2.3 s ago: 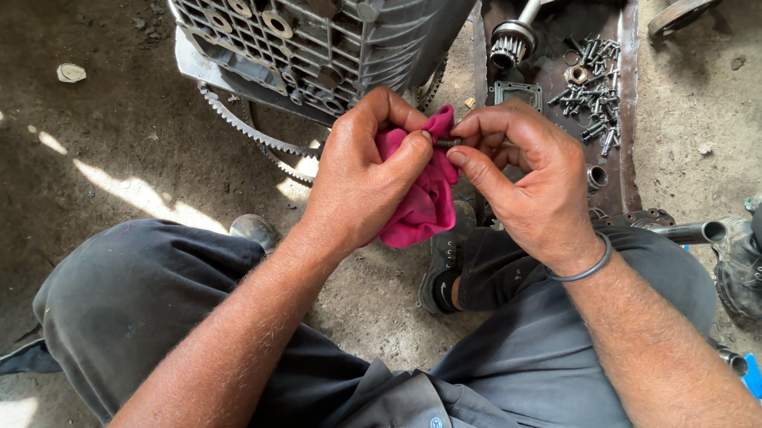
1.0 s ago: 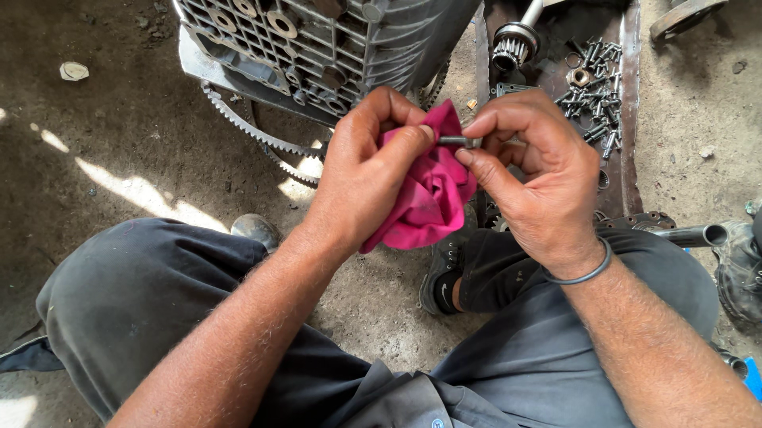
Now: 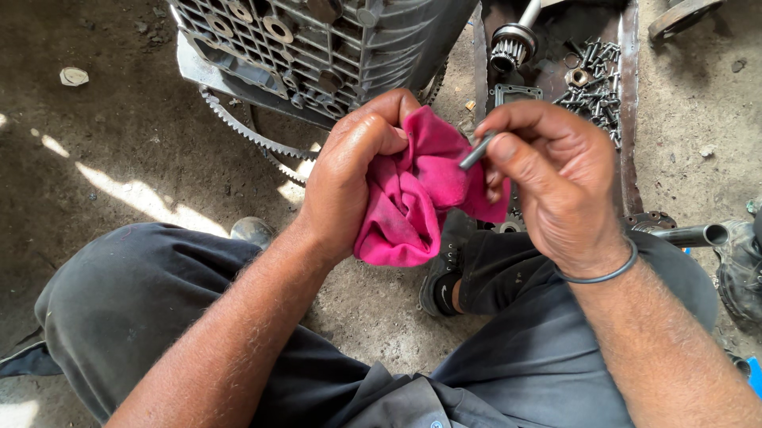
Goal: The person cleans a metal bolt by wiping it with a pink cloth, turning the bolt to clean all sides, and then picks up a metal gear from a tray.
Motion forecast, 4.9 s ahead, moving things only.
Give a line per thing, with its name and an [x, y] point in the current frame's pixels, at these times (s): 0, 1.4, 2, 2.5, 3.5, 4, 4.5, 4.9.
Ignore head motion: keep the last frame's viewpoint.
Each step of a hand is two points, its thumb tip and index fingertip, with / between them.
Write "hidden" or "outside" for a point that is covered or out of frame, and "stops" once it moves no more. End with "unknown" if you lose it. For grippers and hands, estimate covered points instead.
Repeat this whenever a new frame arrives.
pink cloth: [417, 190] [231, 192] [121, 268] [140, 261] [208, 291] [202, 311] [205, 319] [207, 319]
left hand: [396, 130]/[412, 150] [162, 136]/[161, 123] [62, 239]/[65, 220] [52, 237]/[58, 217] [138, 265]/[138, 258] [129, 330]/[123, 323] [130, 366]/[127, 352] [132, 364]/[127, 348]
right hand: [499, 145]/[488, 133] outside [437, 172]/[434, 163] [425, 144]/[423, 137] [462, 142]/[462, 141] [470, 62]/[474, 47] [471, 52]/[481, 50] [469, 54]/[476, 52]

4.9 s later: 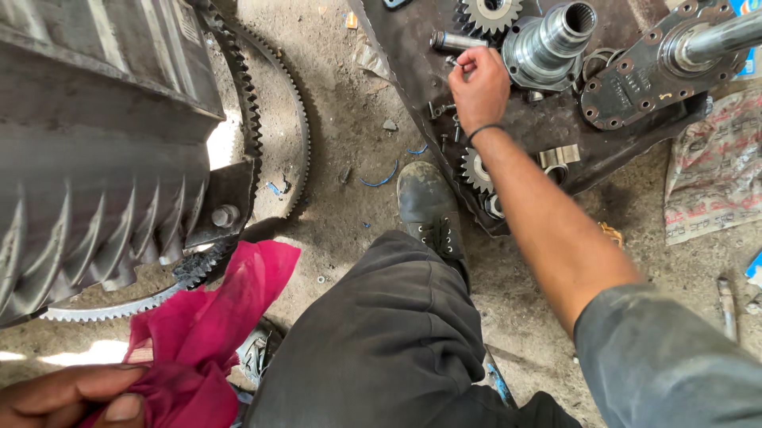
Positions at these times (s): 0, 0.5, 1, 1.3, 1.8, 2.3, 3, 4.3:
pink cloth: [205, 342] [196, 327] [354, 249] [432, 247] [424, 242] [423, 234] [436, 196] [436, 204]
metal bolt with washer: hidden hidden [491, 128] [477, 160] [460, 159] [454, 147] [450, 146] [448, 150]
left hand: [130, 392]/[126, 376] [134, 349]/[133, 337] [356, 176]/[353, 176] [450, 170]/[451, 157] [443, 176]/[441, 159] [435, 167]/[433, 139] stops
right hand: [455, 69]/[462, 67] [446, 92]/[448, 90] [502, 136]/[507, 114] [504, 166]/[502, 140] [471, 172]/[479, 143] [452, 210]/[438, 163] [508, 127]/[490, 123] [459, 162]/[474, 126]

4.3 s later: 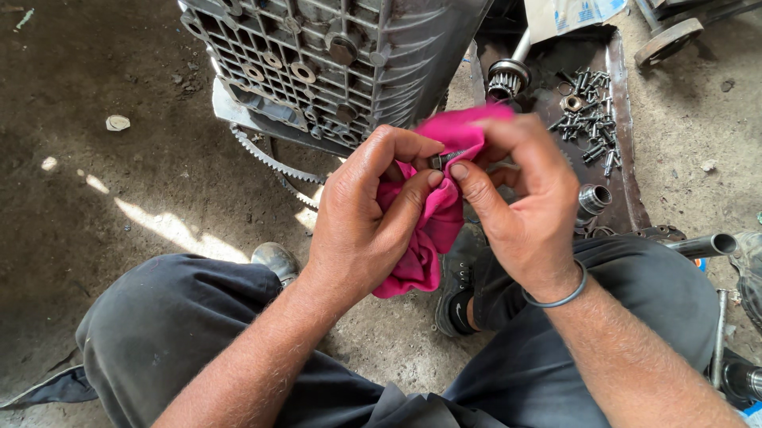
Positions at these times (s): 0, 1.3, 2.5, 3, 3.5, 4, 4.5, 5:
pink cloth: [435, 212] [425, 226] [416, 261] [421, 258] [420, 251] [420, 247] [413, 261] [413, 264]
metal bolt with washer: [445, 159] [446, 167] [451, 185] stops
left hand: [432, 178]/[430, 149] [435, 170]/[417, 169] [441, 172]/[419, 196] [455, 194]/[426, 184] [451, 199]/[434, 178] [445, 192]/[448, 158] [436, 175]/[412, 194] [443, 191]/[429, 182]
right hand: [457, 171]/[471, 137] [461, 173]/[458, 154] [453, 189]/[467, 181] [454, 195]/[467, 184] [464, 197]/[468, 180] [462, 185]/[474, 185] [459, 194]/[463, 174] [463, 192]/[473, 181]

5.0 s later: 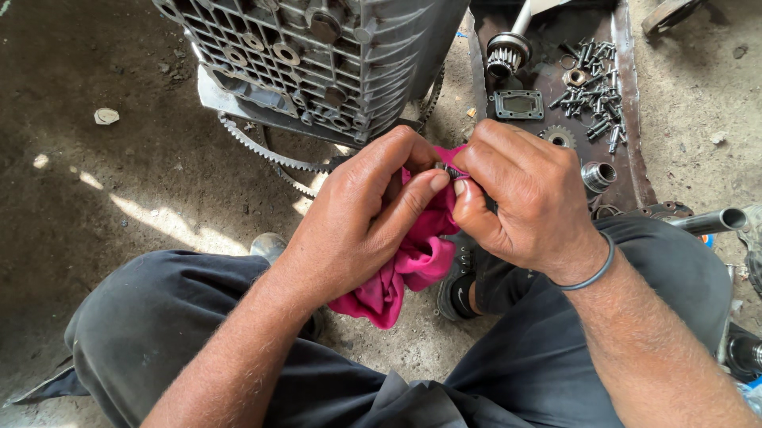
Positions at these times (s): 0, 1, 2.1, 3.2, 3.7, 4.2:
pink cloth: [411, 256] [405, 256] [417, 194] [426, 213] [420, 219] [419, 226]
metal bolt with washer: [449, 170] [446, 177] [434, 141] [434, 151] stops
left hand: [440, 180]/[426, 171] [433, 164]/[416, 182] [421, 161]/[405, 140] [427, 170]/[417, 144] [431, 170]/[420, 142] [437, 161]/[413, 158]
right hand: [462, 181]/[472, 169] [456, 184]/[462, 168] [489, 125]/[467, 115] [458, 155]/[448, 151] [456, 162]/[459, 156] [458, 164]/[464, 162]

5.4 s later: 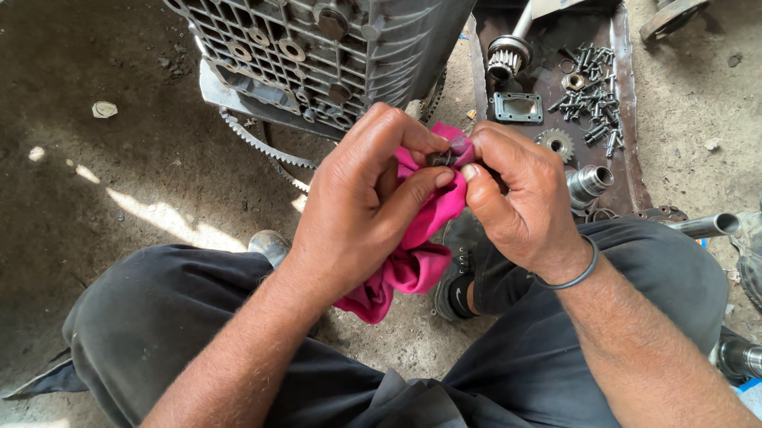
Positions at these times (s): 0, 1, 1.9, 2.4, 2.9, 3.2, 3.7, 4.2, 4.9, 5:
pink cloth: [423, 226] [429, 212] [415, 220] [432, 208] [444, 159] [424, 181] [414, 194] [388, 195] [449, 172] [449, 167]
metal bolt with washer: [442, 159] [444, 159] [440, 165] [441, 159] [445, 156] [428, 131] [415, 119] [367, 112] [389, 117] [400, 122]
left hand: [448, 177]/[433, 151] [448, 174]/[425, 154] [430, 151]/[410, 176] [444, 177]/[423, 156] [434, 172]/[424, 151] [417, 151]/[402, 129] [409, 138]/[391, 115] [374, 114]/[356, 105] [387, 130]/[370, 116] [395, 136]/[380, 120]
right hand: [463, 169]/[474, 174] [468, 167]/[487, 173] [455, 169]/[463, 162] [466, 165]/[479, 169] [487, 139]/[468, 165] [481, 133]/[451, 125] [453, 143]/[436, 146] [397, 278]/[403, 246] [489, 137]/[473, 114] [490, 146]/[462, 118]

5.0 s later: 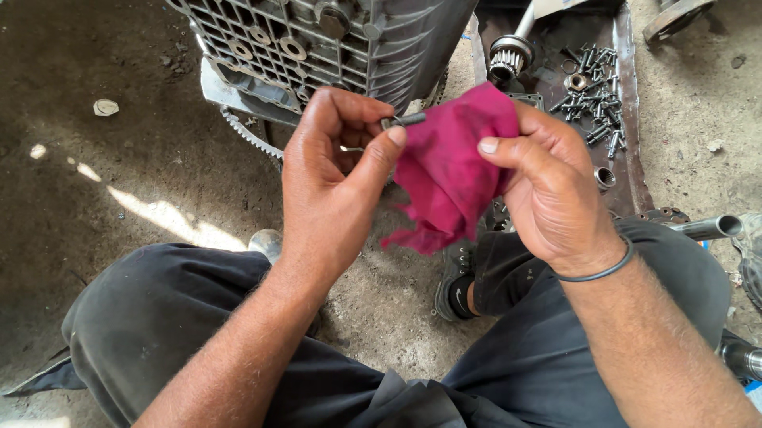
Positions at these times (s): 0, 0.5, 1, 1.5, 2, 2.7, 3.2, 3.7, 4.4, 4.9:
pink cloth: [452, 166] [445, 174] [435, 183] [444, 196] [448, 198] [448, 201] [438, 196] [444, 208] [429, 219] [433, 219]
metal bolt with washer: [404, 121] [423, 136] [433, 139] [447, 152] [442, 153] [443, 146] hidden hidden hidden hidden
left hand: [399, 135]/[384, 119] [420, 147]/[404, 134] [427, 153]/[417, 134] [437, 164]/[434, 138] [429, 171]/[418, 145] [439, 162]/[432, 138] [429, 148]/[429, 170] [450, 157]/[422, 169] [434, 153]/[418, 188] [446, 170]/[418, 186]
right hand: [493, 145]/[466, 118] [479, 147]/[465, 115] [454, 160]/[453, 119] [460, 163]/[465, 132] [459, 164]/[465, 137] [465, 156]/[461, 128] [443, 166]/[449, 144] [455, 172]/[458, 150] [446, 175]/[447, 158] [448, 165]/[448, 160]

